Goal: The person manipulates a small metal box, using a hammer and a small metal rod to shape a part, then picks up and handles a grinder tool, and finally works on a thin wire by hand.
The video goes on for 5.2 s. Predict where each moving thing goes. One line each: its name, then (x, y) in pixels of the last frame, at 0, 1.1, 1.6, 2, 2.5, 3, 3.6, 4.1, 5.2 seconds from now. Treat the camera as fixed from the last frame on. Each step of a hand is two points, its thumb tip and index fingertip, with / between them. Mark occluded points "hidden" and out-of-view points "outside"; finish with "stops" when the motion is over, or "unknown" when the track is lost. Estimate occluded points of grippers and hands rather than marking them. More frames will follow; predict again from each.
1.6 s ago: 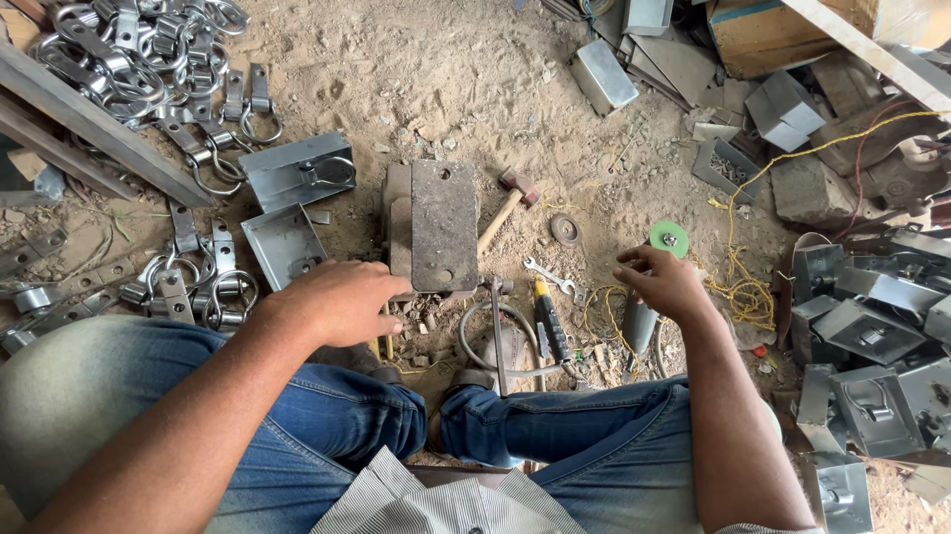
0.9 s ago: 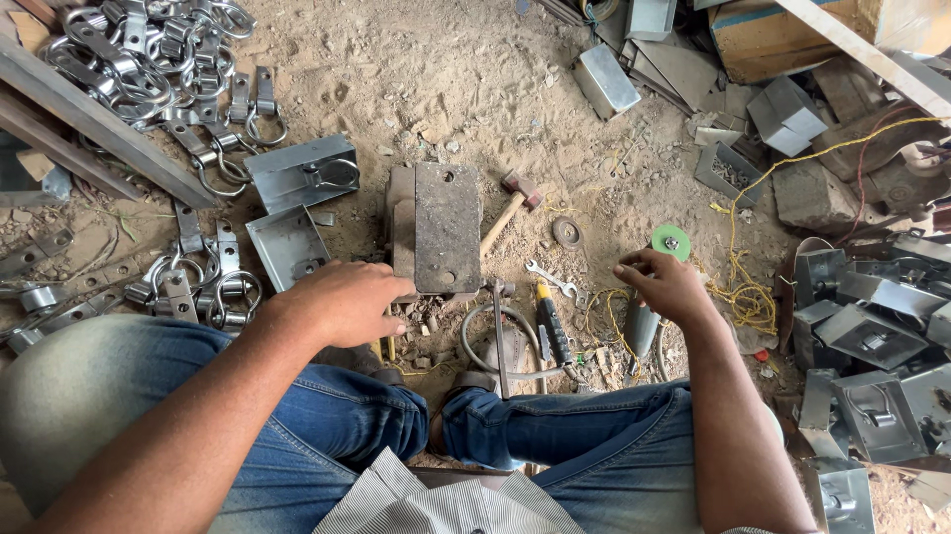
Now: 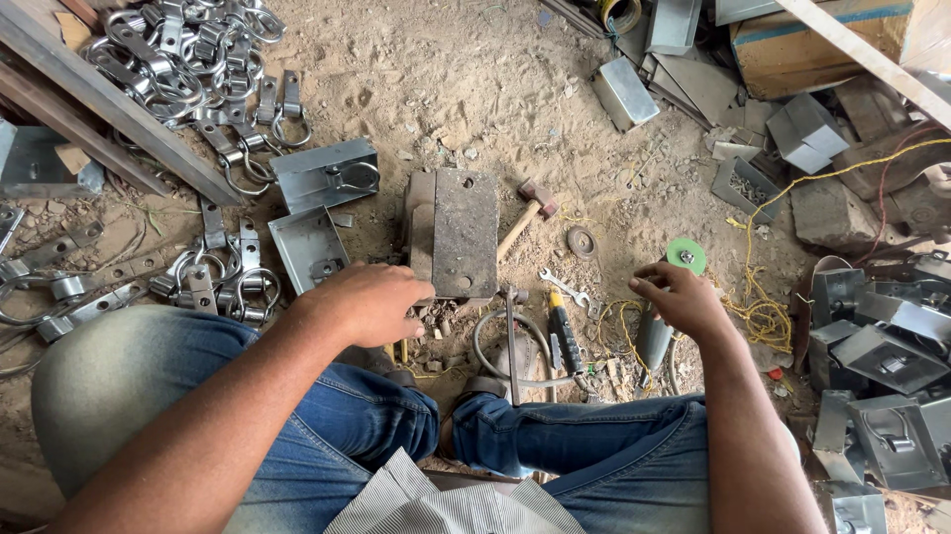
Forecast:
left hand: (420, 335)/(425, 300) (420, 333)/(424, 299) (417, 326)/(425, 285) (398, 281)/(401, 238) (385, 286)/(393, 239) (396, 231)/(386, 209) (304, 183)/(316, 183) (287, 164)/(287, 163) (303, 203)/(296, 162)
right hand: (632, 283)/(637, 274) (632, 283)/(638, 274) (553, 279)/(558, 252) (529, 289)/(537, 258) (523, 291)/(531, 263) (552, 305)/(557, 277) (546, 310)/(552, 284) (521, 308)/(524, 279) (511, 316)/(511, 290)

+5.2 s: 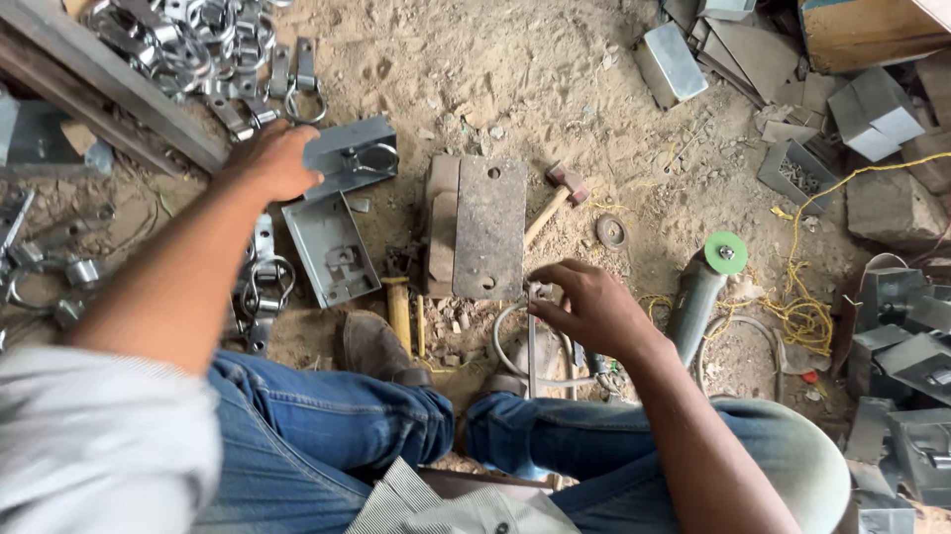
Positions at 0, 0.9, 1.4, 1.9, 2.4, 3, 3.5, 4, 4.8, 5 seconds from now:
shiny metal box with ring handle: (346, 156) (333, 155) (406, 146) (433, 226) (422, 251) (408, 243) (420, 247) (411, 253) (418, 260) (430, 260)
left hand: (320, 177)/(314, 133) (304, 127)/(292, 104) (354, 145)/(356, 119) (411, 250)/(419, 241) (402, 274)/(396, 259) (395, 270)/(391, 259) (405, 261)/(402, 250) (412, 251)/(405, 240) (424, 246)/(410, 249) (433, 252)/(419, 253)
right hand: (532, 307)/(534, 278) (551, 304)/(555, 276) (554, 286)/(568, 247) (507, 249)/(564, 183) (508, 255)/(541, 200) (521, 244)/(536, 204) (541, 240)/(556, 201) (531, 241)/(540, 215) (522, 254)/(532, 247) (531, 247)/(537, 243)

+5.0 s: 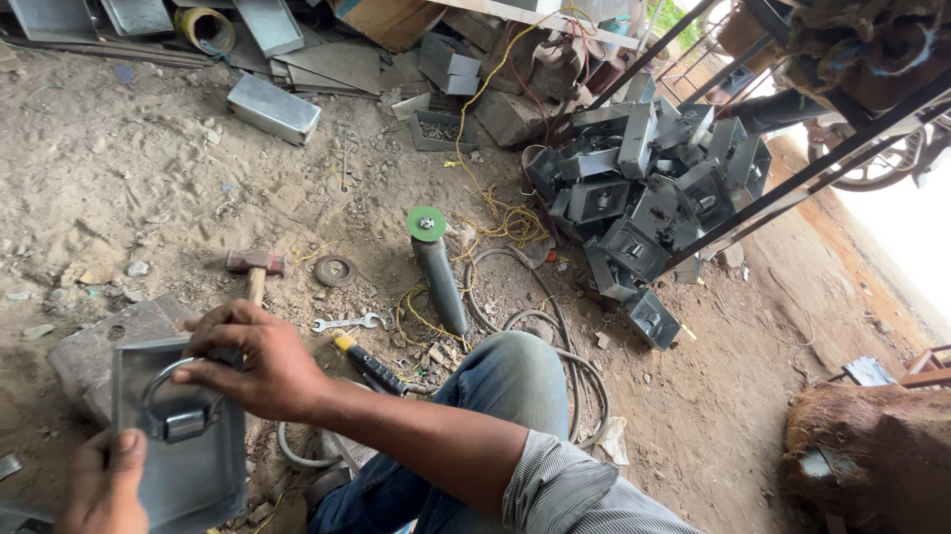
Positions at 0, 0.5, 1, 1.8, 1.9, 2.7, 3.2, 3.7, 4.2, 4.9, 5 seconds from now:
shiny metal box with ring handle: (178, 430) (202, 431) (185, 437) (145, 420) (143, 416) (165, 396) (143, 394) (133, 394) (130, 395) (126, 403) (120, 415)
left hand: (132, 442)/(129, 449) (156, 431)/(165, 427) (133, 434)/(156, 428) (62, 437)/(92, 420) (58, 436)/(93, 419) (142, 409)/(45, 374) (236, 466)/(145, 368) (205, 459)/(153, 379) (222, 444)/(150, 403) (157, 442)/(111, 422) (109, 447)/(112, 422)
right hand: (180, 385)/(194, 371) (198, 387)/(203, 370) (189, 410)/(192, 390) (185, 530)/(158, 484) outside/(162, 493) (223, 475)/(171, 423) (218, 461)/(162, 401) (202, 456)/(172, 382) (206, 450)/(194, 385) (190, 472)/(187, 385) (187, 500)/(167, 384)

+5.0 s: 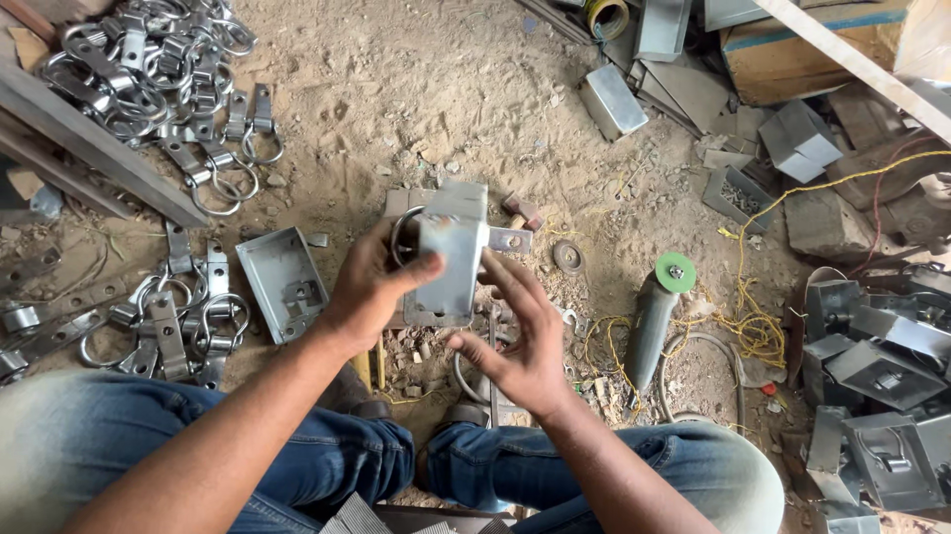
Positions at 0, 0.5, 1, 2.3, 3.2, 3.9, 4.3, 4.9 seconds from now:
shiny metal box with ring handle: (446, 249) (429, 249) (423, 247) (408, 234) (420, 248) (412, 255) stops
hammer with metal handle: (493, 341) (493, 341) (493, 341) (493, 341) (493, 341) (498, 338) (543, 273) (443, 277)
left hand: (437, 267)/(430, 249) (417, 226)/(400, 224) (405, 223)/(400, 221) (382, 205)/(372, 211) (374, 224)/(375, 229) (364, 229)/(376, 236) stops
right hand: (449, 339)/(488, 251) (417, 371)/(442, 264) (415, 376)/(418, 281) (414, 388)/(398, 309) (429, 437)/(455, 427) (491, 370)/(501, 346) (540, 281)/(531, 292) (486, 308)/(482, 338)

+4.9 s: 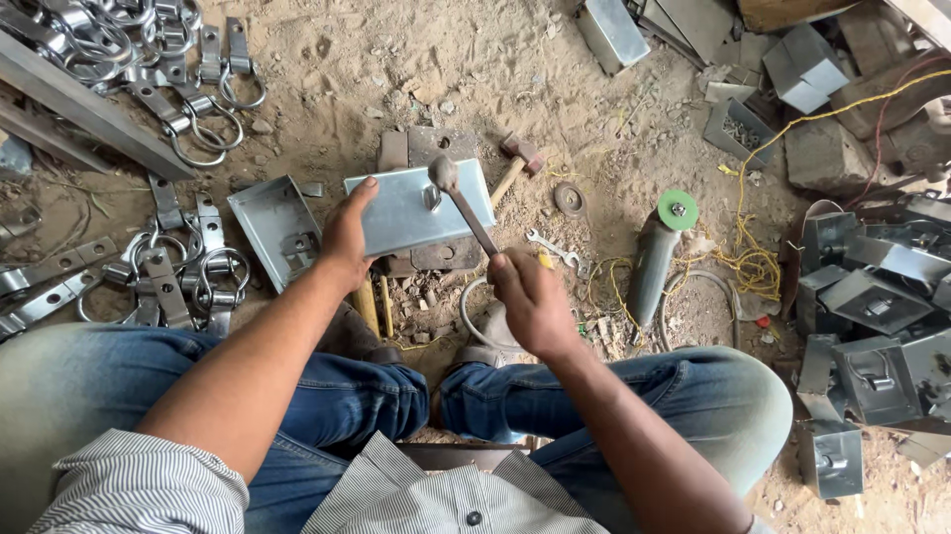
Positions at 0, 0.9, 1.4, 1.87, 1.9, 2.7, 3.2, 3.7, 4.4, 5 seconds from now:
hammer with metal handle: (468, 214) (461, 229) (495, 199) (475, 223) (470, 221) (491, 220) (490, 223) (499, 219) (511, 216) (526, 221)
right hand: (501, 253)/(496, 284) (509, 267)/(508, 305) (524, 252)/(520, 295) (498, 258)/(502, 301) (497, 261)/(501, 303) (505, 253)/(507, 297) (502, 253)/(502, 292) (503, 257)/(502, 302) (502, 260)/(496, 291) (506, 258)/(504, 301)

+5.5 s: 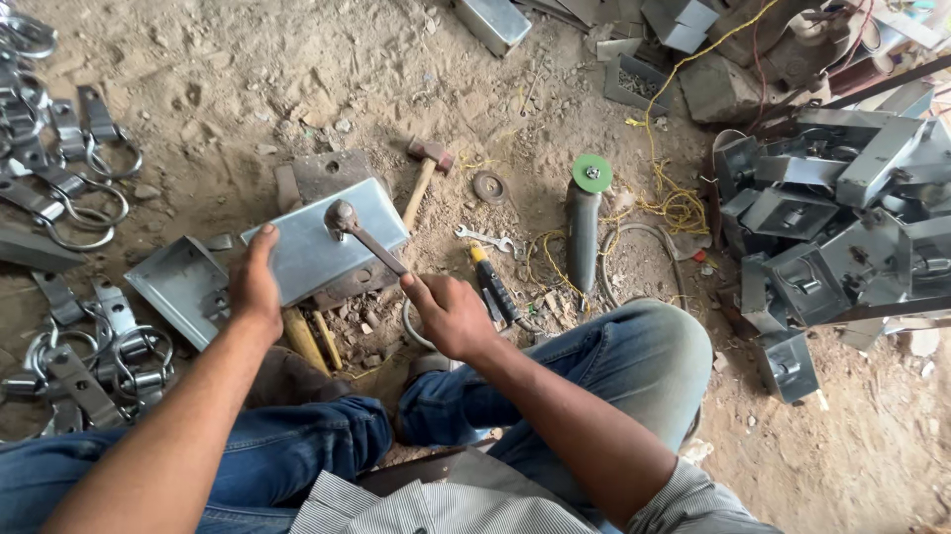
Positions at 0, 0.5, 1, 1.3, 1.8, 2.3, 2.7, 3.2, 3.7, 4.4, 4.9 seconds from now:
shiny metal box with ring handle: (325, 242) (326, 240) (336, 233) (323, 217) (306, 252) (302, 227) (311, 214) (322, 228) (321, 234) (325, 241) (326, 248)
hammer with metal handle: (374, 246) (367, 246) (429, 193) (437, 187) (421, 202) (439, 201) (435, 243) (456, 236) (474, 238) (465, 209) (420, 241)
left hand: (264, 231)/(282, 233) (268, 230)/(285, 243) (286, 216)/(286, 232) (330, 216)/(305, 200) (344, 277)/(305, 222) (334, 275)/(286, 165) (337, 255)/(289, 186) (350, 268)/(312, 193) (346, 277)/(315, 197) (341, 280)/(320, 215) (339, 280)/(326, 211)
right hand: (404, 279)/(426, 321) (399, 276)/(422, 315) (447, 235)/(450, 272) (456, 234)/(459, 267) (441, 244)/(446, 278) (449, 250)/(451, 281) (454, 267)/(453, 300) (465, 262)/(461, 297) (463, 264)/(459, 302) (473, 247)/(462, 286) (442, 258)/(447, 303)

